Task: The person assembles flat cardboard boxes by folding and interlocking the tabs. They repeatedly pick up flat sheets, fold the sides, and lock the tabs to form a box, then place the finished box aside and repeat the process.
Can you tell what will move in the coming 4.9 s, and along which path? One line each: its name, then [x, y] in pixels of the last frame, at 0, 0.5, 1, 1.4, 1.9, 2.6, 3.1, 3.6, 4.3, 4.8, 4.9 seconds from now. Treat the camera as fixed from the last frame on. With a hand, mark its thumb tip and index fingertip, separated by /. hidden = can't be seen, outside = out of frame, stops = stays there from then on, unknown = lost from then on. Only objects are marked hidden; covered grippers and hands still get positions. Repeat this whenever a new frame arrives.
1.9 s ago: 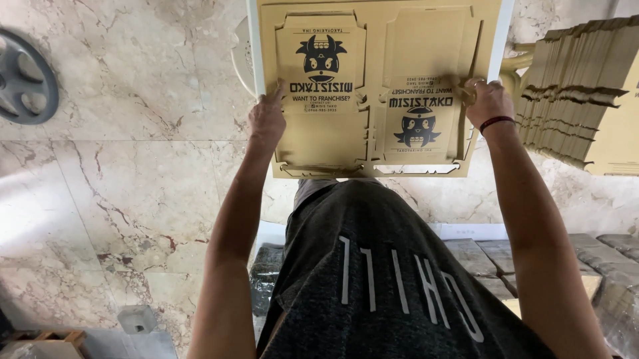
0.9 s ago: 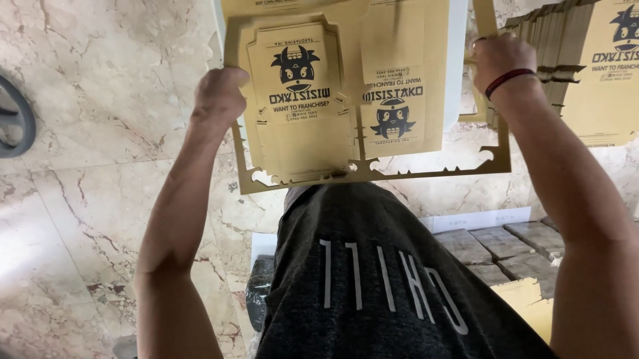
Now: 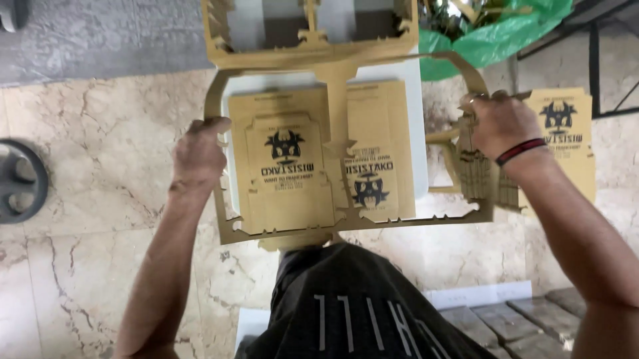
cardboard offcut frame: [339, 135] outside outside outside outside stops
printed cardboard box blanks: [290, 175] [290, 175] [290, 175] [290, 175] [290, 175] [283, 184] [282, 192] [314, 203] [485, 179] [567, 151] [560, 153]
left hand: [209, 142]/[231, 127] outside outside outside outside [277, 143]/[277, 113] [234, 146]/[240, 136] [249, 206]/[254, 184] [439, 133]/[443, 119] [544, 101]/[550, 74] [545, 103]/[535, 80]
right hand: [485, 120]/[464, 106] outside outside outside outside [323, 237]/[332, 226] [336, 220]/[337, 214] [367, 201]/[370, 205] [501, 218]/[493, 223] [565, 203]/[553, 221] [579, 199]/[591, 214]

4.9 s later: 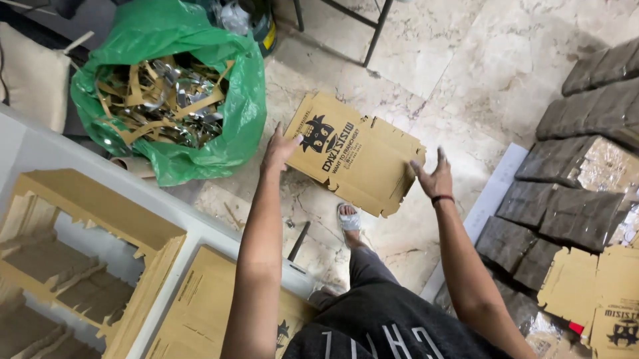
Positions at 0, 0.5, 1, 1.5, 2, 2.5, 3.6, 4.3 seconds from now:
printed die-cut cardboard sheet: [215, 324] [215, 324] [215, 324] [215, 324] [215, 324] [215, 324] [232, 331] [226, 344]
left hand: [300, 138]/[280, 124] [293, 145]/[268, 154] [344, 175]/[313, 180] outside outside outside outside outside
right hand: [410, 162]/[436, 150] [394, 141]/[411, 128] [378, 146]/[394, 128] outside unknown

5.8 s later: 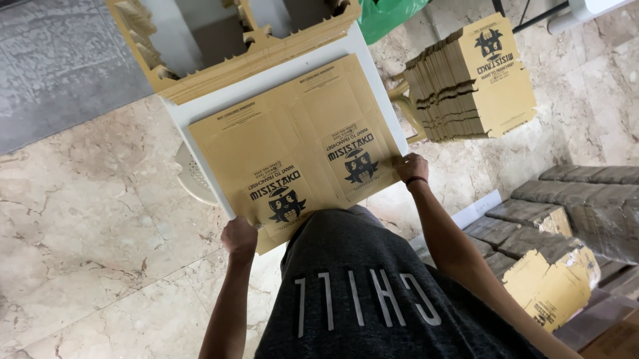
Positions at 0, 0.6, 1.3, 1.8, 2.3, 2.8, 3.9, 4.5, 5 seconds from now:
printed die-cut cardboard sheet: [297, 152] [298, 150] [302, 163] [299, 157] [317, 154] [312, 155] [310, 160] [303, 158] [305, 158]
left hand: [258, 226]/[249, 228] [257, 225]/[248, 228] [244, 234]/[235, 226] [343, 199]/[321, 178] [376, 187]/[383, 149] [377, 172]/[385, 147] [374, 149]/[371, 115] [378, 126]/[356, 93] [374, 129]/[354, 96]
right hand: [393, 162]/[401, 161] [383, 157]/[388, 156] [385, 181]/[387, 185] [392, 189]/[387, 193] [394, 184]/[394, 200] [387, 187]/[389, 198] [387, 139]/[389, 153] [382, 135]/[385, 147] [390, 124]/[388, 144]

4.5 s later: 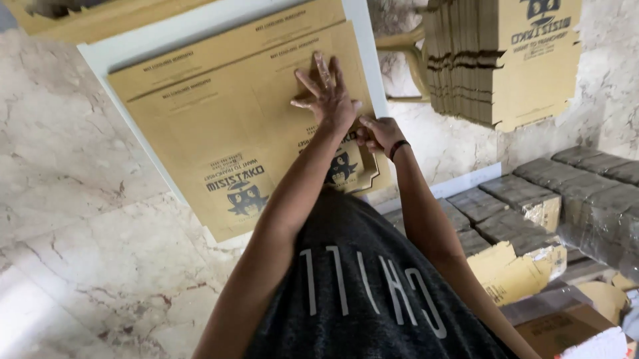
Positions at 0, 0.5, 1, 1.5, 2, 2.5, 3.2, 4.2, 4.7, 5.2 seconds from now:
left hand: [356, 103]/[333, 56] [352, 104]/[334, 57] [334, 118]/[332, 67] [335, 114]/[345, 82] [336, 113]/[344, 91] [331, 50]/[331, 32] [325, 55]/[336, 44] [322, 44]/[337, 18] [300, 105]/[318, 71] [302, 106]/[321, 68]
right hand: [359, 115]/[360, 132] [370, 105]/[362, 131] [373, 106]/[363, 120] [352, 95]/[366, 103] [348, 94]/[364, 101] [350, 55]/[348, 65] [341, 45]/[344, 65] [348, 24]/[342, 54] [322, 28]/[337, 44] [313, 39]/[328, 58]

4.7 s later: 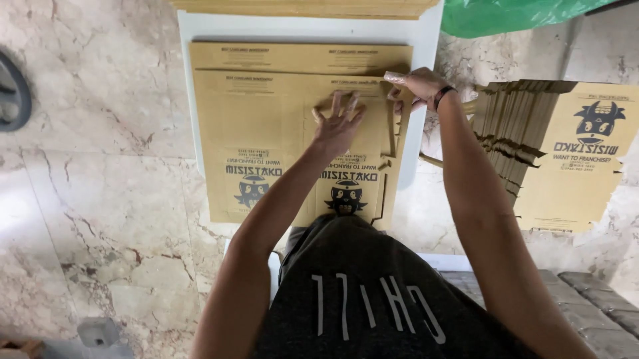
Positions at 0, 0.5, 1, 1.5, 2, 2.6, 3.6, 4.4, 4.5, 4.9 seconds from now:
printed die-cut cardboard sheet: [298, 148] [297, 144] [293, 146] [294, 146] [300, 147] [301, 153] [279, 155] [304, 144] stops
left hand: [339, 131]/[366, 108] [340, 133]/[370, 107] [328, 138]/[359, 113] [267, 197]/[291, 174] [276, 200]/[302, 172] [267, 198]/[296, 170] [259, 197]/[265, 169] [226, 182]/[235, 188] [230, 180]/[241, 191] [203, 163]/[223, 174]
right hand: [385, 74]/[391, 93] [374, 80]/[380, 101] [443, 130]/[448, 138] [273, 214]/[279, 221] [284, 216]/[291, 222] [244, 213]/[245, 222] [207, 224]/[224, 219] [248, 181]/[262, 193] [246, 182]/[257, 194] [238, 177]/[258, 190]

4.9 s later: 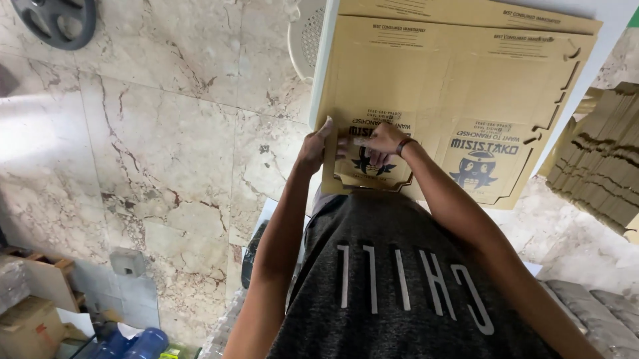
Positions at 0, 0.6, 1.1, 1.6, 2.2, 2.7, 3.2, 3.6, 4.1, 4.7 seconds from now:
printed die-cut cardboard sheet: [444, 112] [433, 106] [429, 102] [432, 104] [422, 98] [440, 102] [427, 108] [419, 106] [424, 116] [440, 106]
left hand: [336, 118]/[341, 133] [334, 103]/[349, 123] [354, 122]/[349, 122] [347, 106]/[350, 127] [325, 97]/[338, 116] [365, 89]/[370, 108] [337, 126]/[334, 140] [343, 147]/[357, 158] [315, 159]/[300, 148] [416, 105]/[415, 53]
right hand: [355, 139]/[370, 156] [336, 109]/[351, 132] [328, 96]/[354, 111] [339, 113]/[357, 128] [331, 111]/[342, 125] [328, 71]/[342, 95] [410, 113]/[411, 124] [442, 140]/[434, 171] [421, 149]/[427, 168] [423, 138]/[418, 150]

